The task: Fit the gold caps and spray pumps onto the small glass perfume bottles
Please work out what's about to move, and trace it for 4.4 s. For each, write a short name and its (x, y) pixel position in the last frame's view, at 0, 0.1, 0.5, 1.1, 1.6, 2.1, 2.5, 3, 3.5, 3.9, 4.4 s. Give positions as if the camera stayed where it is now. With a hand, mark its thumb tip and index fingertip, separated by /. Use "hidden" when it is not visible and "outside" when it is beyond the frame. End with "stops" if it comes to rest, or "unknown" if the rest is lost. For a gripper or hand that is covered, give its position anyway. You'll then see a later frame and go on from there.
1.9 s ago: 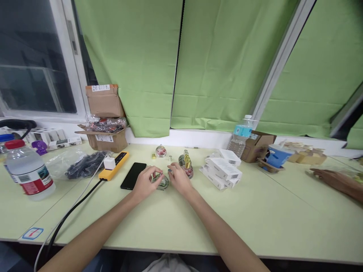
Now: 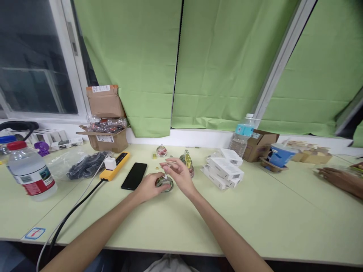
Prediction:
green round glass perfume bottle: (165, 184) (165, 184) (165, 184) (168, 186) (184, 179) (188, 175) (188, 173) (187, 169) stops
pink round glass perfume bottle: (162, 151) (162, 151) (162, 151) (162, 151) (162, 151) (162, 151) (162, 151) (162, 151) (161, 151) (162, 152) (166, 170)
silver perfume cap: (166, 167) (164, 171) (163, 174) (169, 176) hidden hidden hidden hidden hidden hidden hidden
left hand: (170, 186)/(165, 185) (170, 186)/(166, 182) (170, 186)/(164, 185) (171, 189)/(165, 187) (170, 186)/(167, 188) (169, 185)/(167, 188) (169, 185)/(167, 189) (168, 184)/(165, 188) (160, 177)/(163, 175) stops
right hand: (166, 168)/(167, 162) (163, 171)/(162, 167) (162, 177)/(163, 172) (164, 179)/(169, 175) (182, 172)/(186, 169) (185, 167)/(188, 165) (186, 166)/(188, 163) (185, 163)/(188, 158) (162, 154)/(164, 147) (162, 153)/(165, 150) (169, 173)/(170, 171)

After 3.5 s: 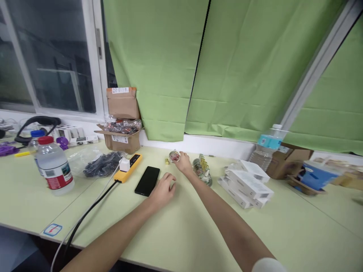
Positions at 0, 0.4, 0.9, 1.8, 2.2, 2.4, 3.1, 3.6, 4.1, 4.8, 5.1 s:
pink round glass perfume bottle: (175, 157) (175, 158) (181, 179) (181, 186) (179, 188) (179, 188) (178, 190) stops
left hand: (175, 186)/(178, 183) (175, 186)/(178, 184) (173, 183)/(175, 182) (173, 183)/(175, 187) (178, 180)/(177, 179) (178, 182)/(178, 180) (179, 179)/(181, 175) (180, 182)/(182, 178) (180, 182)/(182, 178) (179, 180)/(184, 182) (177, 179)/(182, 184)
right hand: (176, 160)/(178, 153) (175, 159)/(178, 156) (184, 182)/(185, 180) (184, 190)/(182, 180) (182, 193)/(180, 184) (182, 193)/(180, 184) (178, 196)/(176, 188) stops

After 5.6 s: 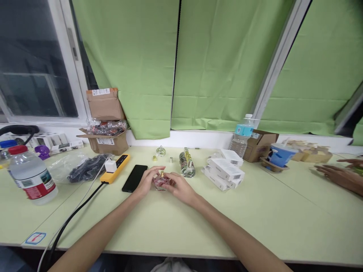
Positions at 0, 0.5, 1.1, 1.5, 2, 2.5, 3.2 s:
gold perfume cap: (155, 158) (155, 162) (155, 167) (155, 171) (159, 171) (162, 174) (161, 176)
left hand: (157, 170)/(164, 169) (154, 162)/(159, 158) (156, 173)/(160, 174) (157, 163)/(159, 165) (160, 166)/(158, 166) (164, 171)/(163, 171) (163, 169)/(167, 174)
right hand: (163, 186)/(161, 180) (166, 183)/(164, 174) (166, 183)/(164, 174) (166, 183)/(164, 174) (163, 186)/(161, 179) stops

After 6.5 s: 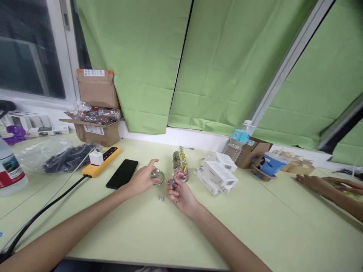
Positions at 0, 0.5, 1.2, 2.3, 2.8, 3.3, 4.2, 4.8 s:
green round glass perfume bottle: (158, 177) (158, 178) (154, 184) (161, 194) (161, 194) (161, 194) (162, 193) (158, 193)
silver spray pump: (162, 198) (162, 198) (157, 197) hidden hidden (164, 183) (165, 184) (161, 184)
left hand: (160, 181)/(160, 163) (162, 182)/(162, 170) (159, 188)/(155, 185) (169, 201)/(172, 183) (168, 201)/(171, 183) (168, 201)/(168, 191) (168, 201)/(164, 193) (164, 200)/(157, 194)
right hand: (173, 175)/(170, 182) (167, 189)/(169, 191) (160, 200)/(159, 207) (165, 186)/(163, 181) (163, 185)/(162, 183) (164, 189)/(163, 187) (174, 183)/(168, 177) (169, 190)/(166, 189)

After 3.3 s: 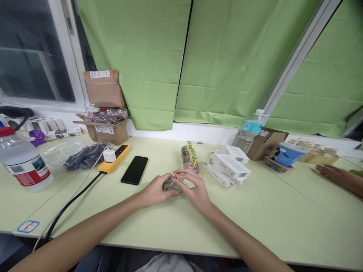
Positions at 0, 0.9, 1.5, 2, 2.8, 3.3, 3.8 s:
silver perfume cap: hidden hidden (180, 182) (185, 171) (176, 177) (175, 178) (178, 180)
left hand: (180, 193)/(179, 184) (180, 193)/(176, 186) (176, 193)/(169, 187) (179, 194)/(170, 187) (182, 196)/(179, 187) stops
right hand: (176, 182)/(174, 180) (185, 176)/(179, 170) (180, 183)/(177, 183) (188, 171)/(186, 161) (177, 180)/(173, 171) (175, 183)/(172, 175) (178, 182)/(174, 174)

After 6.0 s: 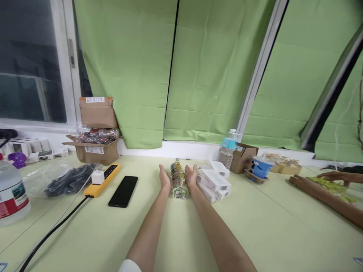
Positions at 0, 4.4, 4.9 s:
green round glass perfume bottle: (180, 193) (168, 185) (168, 183)
row of capped perfume bottles: (177, 172) (167, 169) (166, 167)
right hand: (196, 166)/(186, 164) (172, 166)/(165, 166) (173, 165)/(165, 164)

